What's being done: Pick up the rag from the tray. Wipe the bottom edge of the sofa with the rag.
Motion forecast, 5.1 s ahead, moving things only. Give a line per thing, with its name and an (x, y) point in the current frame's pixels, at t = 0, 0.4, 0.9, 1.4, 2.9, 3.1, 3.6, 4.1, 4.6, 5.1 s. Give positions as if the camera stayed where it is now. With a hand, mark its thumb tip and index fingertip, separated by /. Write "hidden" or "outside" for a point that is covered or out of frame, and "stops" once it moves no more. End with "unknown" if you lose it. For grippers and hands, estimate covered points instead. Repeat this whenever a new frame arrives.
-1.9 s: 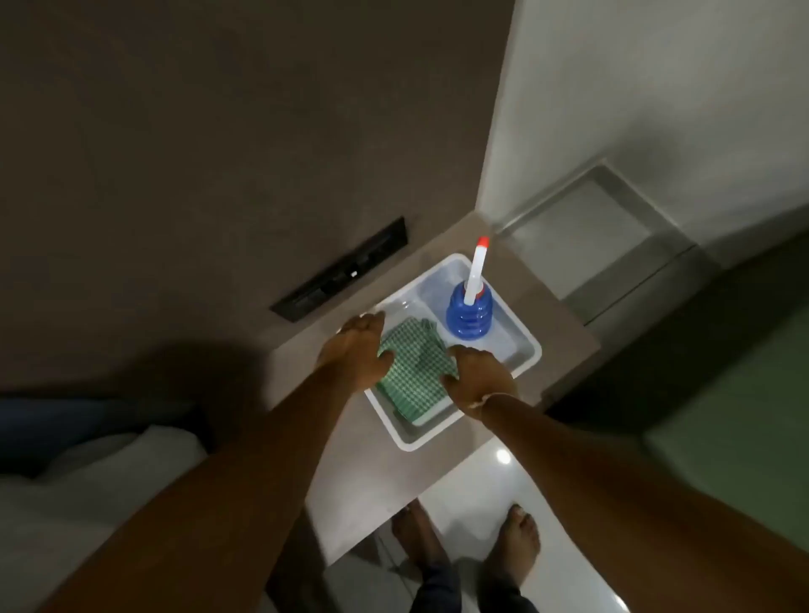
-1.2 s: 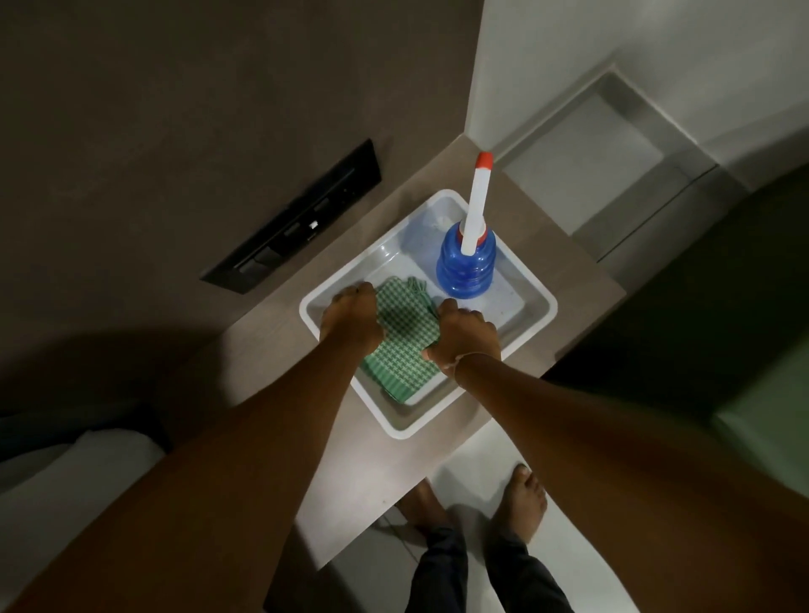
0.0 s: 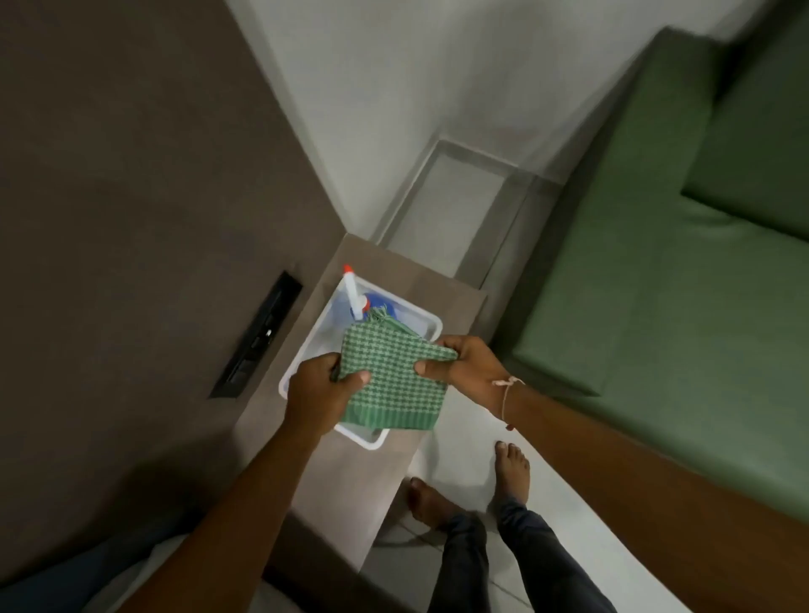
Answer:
green checkered rag: (393, 374) (605, 367) outside (714, 548) (641, 463) (631, 459) (650, 471) (659, 473) (666, 478) (671, 480)
left hand: (369, 376)/(362, 376) (569, 356)/(574, 340) outside (741, 473)/(774, 468) (701, 450)/(738, 443) (700, 447)/(739, 442) (701, 455)/(745, 454) (766, 486)/outside outside outside
right hand: (417, 370)/(421, 363) (651, 360)/(626, 343) outside (727, 571)/(733, 559) (653, 455)/(639, 453) (641, 453)/(625, 446) (666, 469)/(646, 460) (676, 470)/(654, 464) (685, 473)/(659, 466) (689, 477)/(666, 471)

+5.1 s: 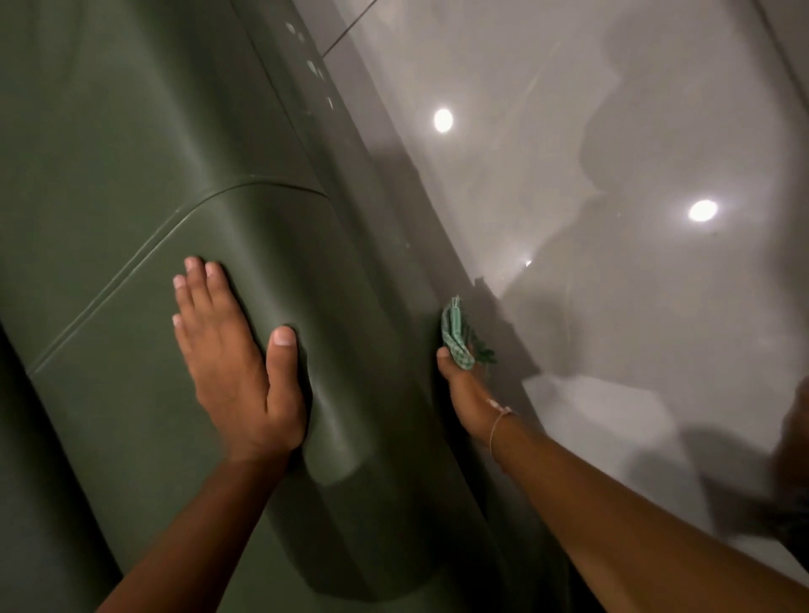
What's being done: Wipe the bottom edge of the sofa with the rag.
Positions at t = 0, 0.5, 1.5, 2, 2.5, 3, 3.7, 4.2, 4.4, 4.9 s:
green checkered rag: (460, 336) (443, 305) (413, 248) (390, 214) (368, 174) (330, 121) (345, 132) (343, 127) (332, 91) (338, 84)
left hand: (274, 323)/(205, 269) (275, 327)/(207, 271) (250, 265)/(177, 210) (184, 151)/(112, 99) (188, 163)/(126, 111) (193, 164)/(133, 118) (127, 72)/(69, 33) (114, 23)/outside outside outside
right hand: (437, 347)/(455, 333) (416, 316)/(440, 309) (384, 257)/(413, 257) (359, 215)/(393, 223) (337, 172)/(370, 178) (305, 122)/(334, 134) (329, 134)/(344, 147) (315, 121)/(348, 143) (310, 89)/(334, 115) (309, 64)/(338, 96)

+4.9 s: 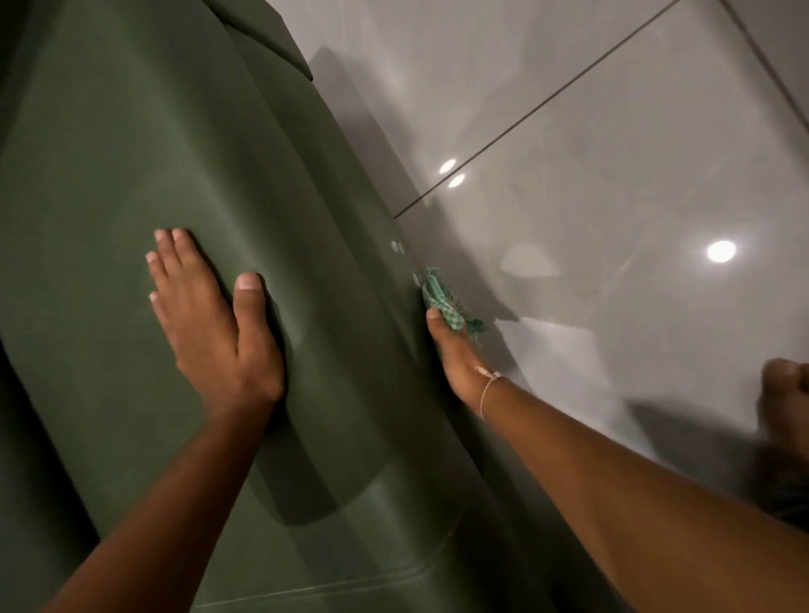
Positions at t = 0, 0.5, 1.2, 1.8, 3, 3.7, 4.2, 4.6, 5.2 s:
green checkered rag: (449, 305) (437, 286) (426, 286) (399, 235) (391, 219) (324, 116) (340, 147) (387, 234) (466, 359)
left hand: (232, 277)/(167, 238) (237, 279)/(171, 239) (237, 280)/(171, 240) (237, 282)/(173, 241) (135, 114)/(73, 79) (142, 116)/(80, 83) (142, 116)/(77, 85) (136, 114)/(76, 92) (241, 260)/(172, 233)
right hand: (430, 305)/(439, 300) (418, 288)/(423, 282) (404, 306)/(420, 276) (374, 252)/(396, 218) (359, 221)/(388, 218) (292, 106)/(326, 128) (321, 151)/(340, 157) (366, 222)/(382, 232) (442, 336)/(437, 360)

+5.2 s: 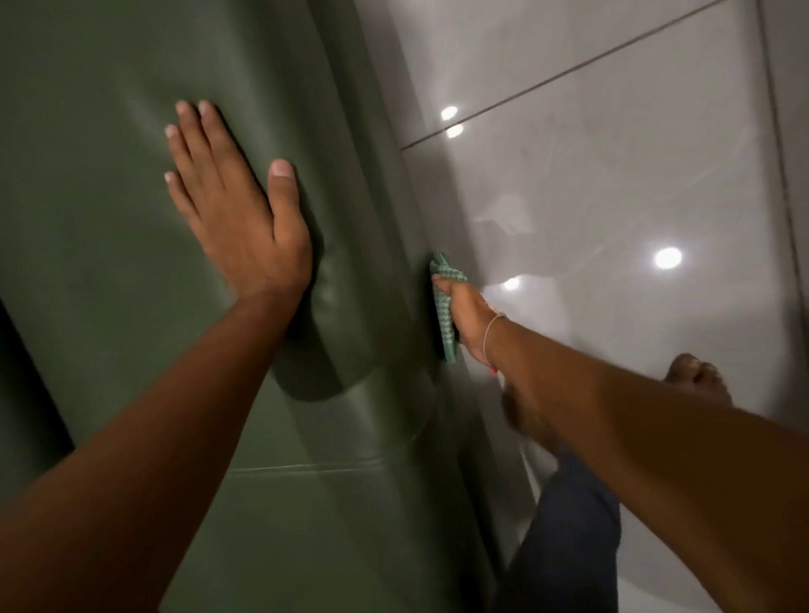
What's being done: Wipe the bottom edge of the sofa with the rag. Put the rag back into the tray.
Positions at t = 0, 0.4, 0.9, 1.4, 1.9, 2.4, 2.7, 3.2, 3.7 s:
green checkered rag: (446, 303) (492, 296) (258, 470) hidden hidden hidden outside outside outside
left hand: (271, 161)/(196, 113) (293, 176)/(214, 120) outside/(187, 391) unknown
right hand: (431, 278)/(419, 299) (490, 261)/(482, 275) (183, 330)/(222, 361) unknown

